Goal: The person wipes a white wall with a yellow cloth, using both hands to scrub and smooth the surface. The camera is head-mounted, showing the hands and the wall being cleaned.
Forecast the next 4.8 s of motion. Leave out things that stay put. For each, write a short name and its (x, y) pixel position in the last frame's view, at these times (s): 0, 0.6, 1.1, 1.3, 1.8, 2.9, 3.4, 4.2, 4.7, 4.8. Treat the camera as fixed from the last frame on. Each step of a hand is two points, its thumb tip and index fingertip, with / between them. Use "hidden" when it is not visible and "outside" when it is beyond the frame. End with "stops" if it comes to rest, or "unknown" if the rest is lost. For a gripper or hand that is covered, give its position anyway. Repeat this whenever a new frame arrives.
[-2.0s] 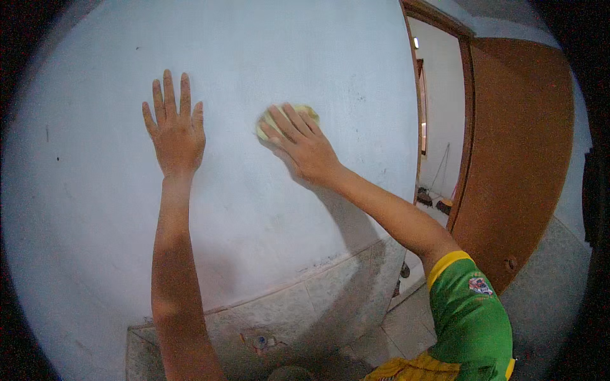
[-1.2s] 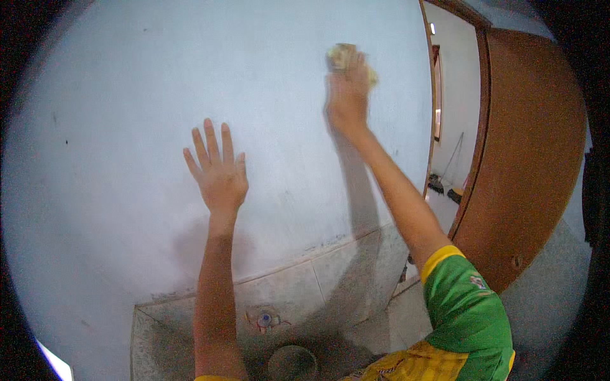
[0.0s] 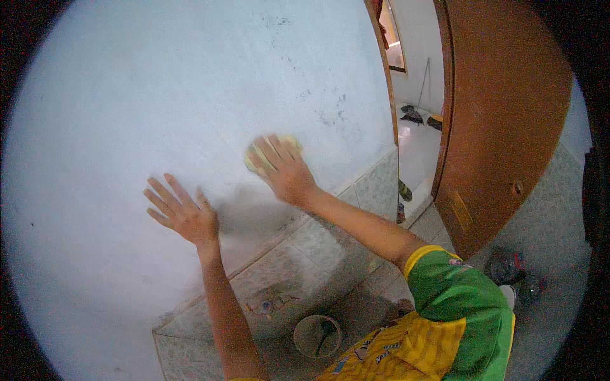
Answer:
yellow cloth: (272, 154) (313, 174) (325, 175) (373, 101) (386, 130) (323, 173) (360, 175) (365, 167) (336, 111) (331, 98)
left hand: (196, 186)/(167, 172) (192, 188)/(167, 173) (197, 185)/(170, 172) (201, 185)/(172, 170) (202, 194)/(170, 187) (287, 205)/(251, 198) (343, 179)/(337, 173) (355, 167)/(349, 165) (334, 112)/(324, 117) (326, 101)/(323, 105)
right hand: (269, 165)/(259, 141) (306, 188)/(306, 162) (317, 190)/(313, 170) (356, 108)/(366, 88) (365, 135)/(375, 119) (326, 189)/(313, 174) (367, 207)/(361, 192) (372, 165)/(379, 158) (346, 107)/(356, 104) (342, 103)/(352, 98)

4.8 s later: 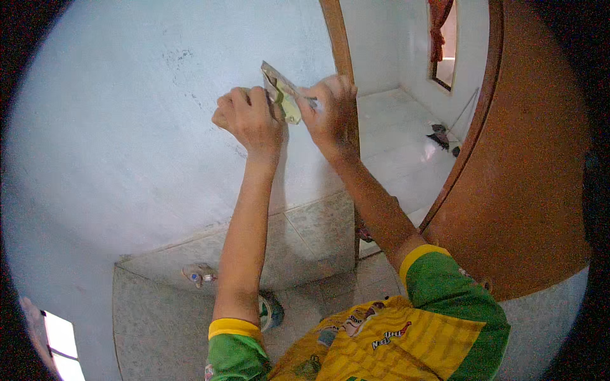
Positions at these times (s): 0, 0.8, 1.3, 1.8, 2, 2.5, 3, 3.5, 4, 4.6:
yellow cloth: (282, 95) (300, 111) (283, 108) (288, 94) (316, 169) (320, 174) (314, 179) (316, 176) (308, 156) (318, 114)
left hand: (274, 98)/(267, 103) (285, 100)/(286, 97) (267, 96)/(266, 92) (275, 84)/(269, 71) (307, 159)/(308, 163) (312, 165)/(312, 163) (309, 173)/(308, 178) (306, 166)/(305, 175) (295, 151)/(294, 154) (307, 94)/(306, 89)
right hand: (300, 102)/(310, 100) (310, 109)/(330, 108) (295, 102)/(307, 101) (300, 94)/(313, 90) (326, 162)/(334, 164) (327, 174)/(336, 172) (325, 177)/(334, 179) (326, 166)/(333, 169) (319, 153)/(329, 154) (326, 113)/(339, 117)

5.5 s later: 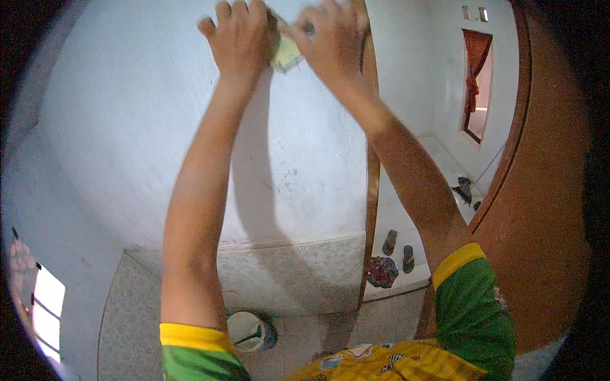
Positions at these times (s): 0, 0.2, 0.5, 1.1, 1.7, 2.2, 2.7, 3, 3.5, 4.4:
yellow cloth: (283, 46) (306, 96) (315, 73) (330, 198) (291, 137) (299, 131) (287, 102) outside outside outside
left hand: (263, 19)/(258, 8) (285, 70)/(282, 59) (296, 38)/(291, 29) (315, 183)/(313, 177) (291, 150)/(299, 114) (310, 147)/(321, 117) (292, 123)/(307, 91) outside outside outside
right hand: (289, 26)/(303, 26) (316, 86)/(328, 87) (329, 63)/(342, 61) (343, 196)/(356, 205) (341, 151)/(346, 141) (342, 136)/(353, 105) (332, 141)/(340, 112) stops

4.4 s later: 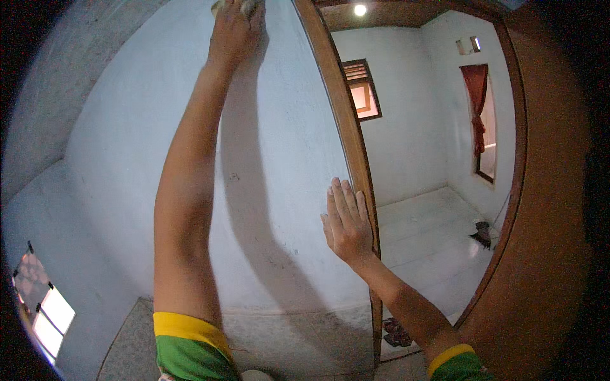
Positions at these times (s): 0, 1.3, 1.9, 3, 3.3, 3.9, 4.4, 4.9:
yellow cloth: (236, 7) (158, 21) (204, 38) (136, 43) (179, 38) hidden hidden (126, 66)
left hand: (271, 18)/outside (189, 20)/(186, 5) (221, 42)/(215, 22) (168, 39)/(162, 27) (193, 43)/(191, 29) (158, 38)/(155, 27) (175, 24)/(177, 12) (143, 59)/(138, 44)
right hand: (327, 217)/(334, 190) (319, 219)/(325, 191) (343, 222)/(350, 194) (344, 217)/(350, 188) (350, 221)/(357, 193) (350, 215)/(356, 189) (359, 215)/(363, 188) (355, 212)/(364, 185)

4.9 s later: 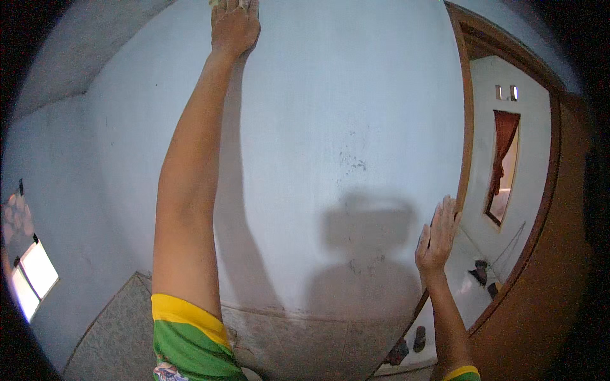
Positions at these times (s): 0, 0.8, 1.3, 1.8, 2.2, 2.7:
yellow cloth: (232, 4) (254, 29) (210, 49) (210, 82) (230, 150) (240, 178)
left hand: (258, 5)/outside (282, 53)/(288, 29) (236, 61)/(239, 37) (247, 96)/(237, 68) (262, 176)/(258, 147) (269, 198)/(259, 169)
right hand: (427, 225)/(440, 203) (399, 121)/(413, 84) (409, 113)/(416, 80) (411, 113)/(416, 78) (415, 113)/(420, 78) (418, 112)/(422, 78)

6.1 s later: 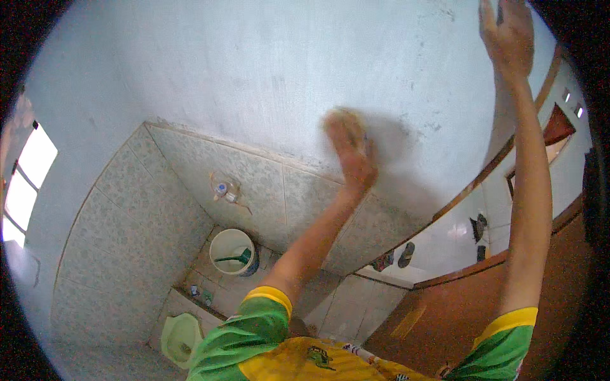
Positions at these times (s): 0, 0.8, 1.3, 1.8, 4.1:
yellow cloth: (344, 129) outside outside outside (275, 135)
left hand: (355, 129)/(326, 111) (341, 20)/outside outside outside (290, 129)/(262, 130)

